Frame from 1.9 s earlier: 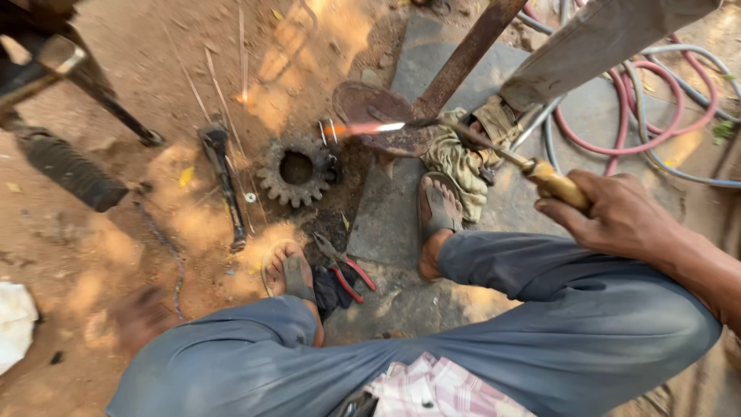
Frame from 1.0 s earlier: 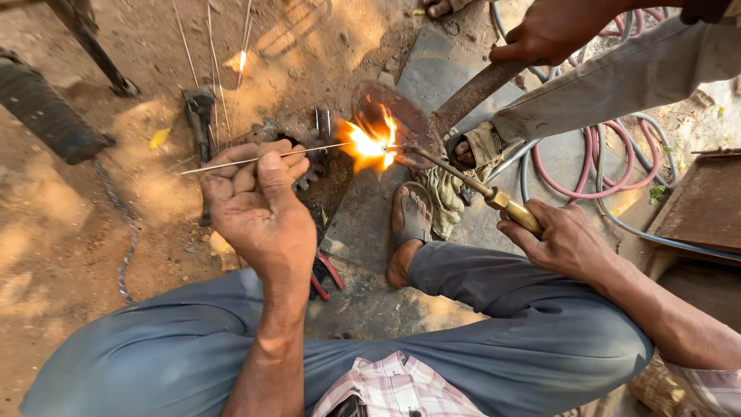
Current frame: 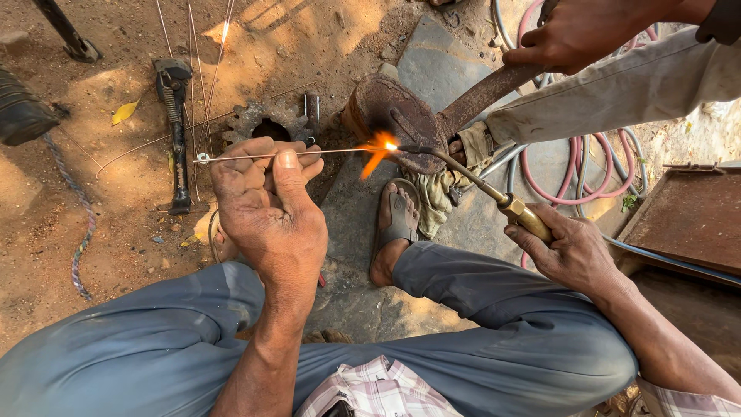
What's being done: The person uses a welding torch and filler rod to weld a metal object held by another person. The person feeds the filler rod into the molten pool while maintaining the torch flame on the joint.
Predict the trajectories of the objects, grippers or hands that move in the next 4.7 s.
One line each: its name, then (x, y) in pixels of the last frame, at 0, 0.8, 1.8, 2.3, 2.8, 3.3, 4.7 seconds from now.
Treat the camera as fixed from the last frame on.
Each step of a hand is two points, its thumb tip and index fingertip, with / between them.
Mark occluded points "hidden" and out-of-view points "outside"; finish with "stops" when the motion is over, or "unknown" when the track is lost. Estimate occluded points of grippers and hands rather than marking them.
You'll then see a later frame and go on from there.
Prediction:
thin copper-colored filler rod: (278, 155) (292, 164) (303, 165) (305, 166) (311, 167) stops
left hand: (286, 156)/(269, 142) (294, 162)/(275, 152) (302, 161)/(285, 157) (307, 163)/(294, 160) (310, 164)/(310, 164) (311, 166)/(312, 167) (310, 169)/(298, 164)

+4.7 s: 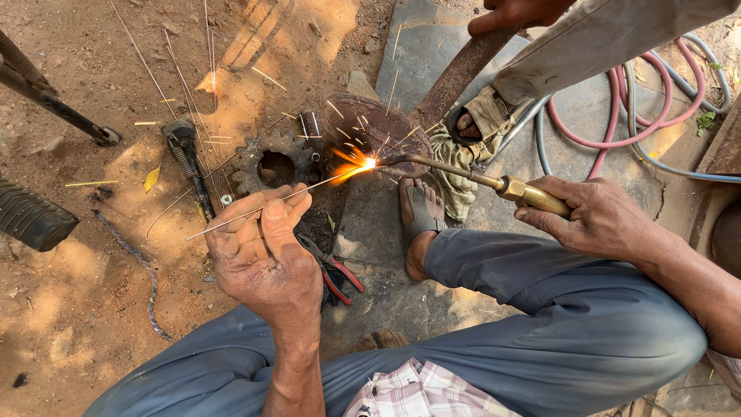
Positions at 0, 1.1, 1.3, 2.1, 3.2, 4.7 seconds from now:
brass gas welding torch: (502, 185) (500, 187) (500, 186) (501, 186) (480, 186) (482, 187)
thin copper-colored filler rod: (274, 203) (277, 205) (277, 203) (279, 205) (294, 202) (297, 200)
left hand: (270, 203)/(259, 201) (274, 204)/(263, 199) (274, 203)/(263, 197) (275, 204)/(265, 199) (300, 206)/(283, 202) (292, 209)/(273, 201)
right hand: (520, 221)/(524, 197) (517, 221)/(521, 198) (517, 221)/(523, 199) (516, 221)/(522, 199) (485, 207)/(484, 185) (485, 210)/(485, 193)

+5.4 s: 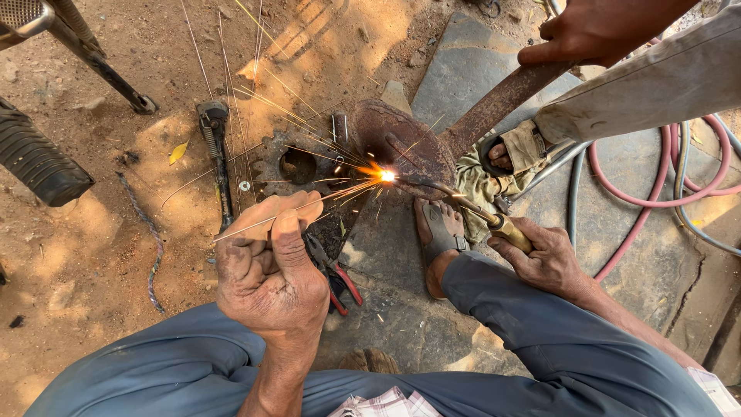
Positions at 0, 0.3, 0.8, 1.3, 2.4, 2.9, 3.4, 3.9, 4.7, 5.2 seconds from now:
left hand: (289, 217)/(274, 206) (292, 218)/(277, 203) (293, 216)/(277, 205) (296, 220)/(281, 209) (300, 213)/(287, 200) (303, 214)/(287, 199) (306, 212)/(286, 196) (308, 217)/(292, 202) stops

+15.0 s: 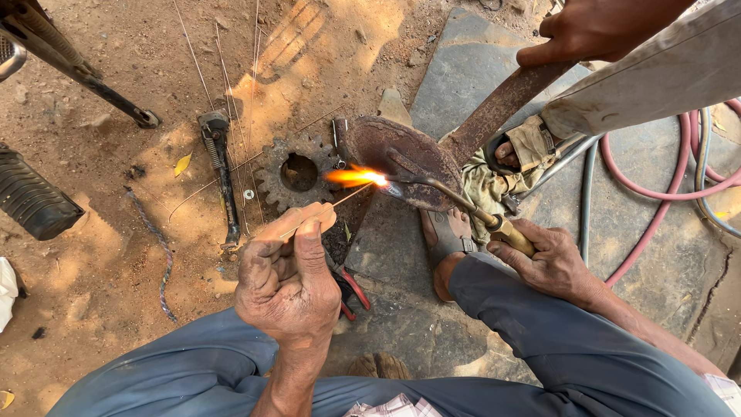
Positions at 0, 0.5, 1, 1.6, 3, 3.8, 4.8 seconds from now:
thin copper-colored filler rod: (324, 212) (326, 212) (327, 210) (330, 210) (328, 211) (328, 210) (299, 220)
left hand: (309, 227)/(294, 227) (312, 229)/(294, 219) (313, 227)/(297, 220) (315, 226)/(301, 215) (315, 228)/(299, 214) (317, 227)/(302, 215) (289, 237)/(260, 228)

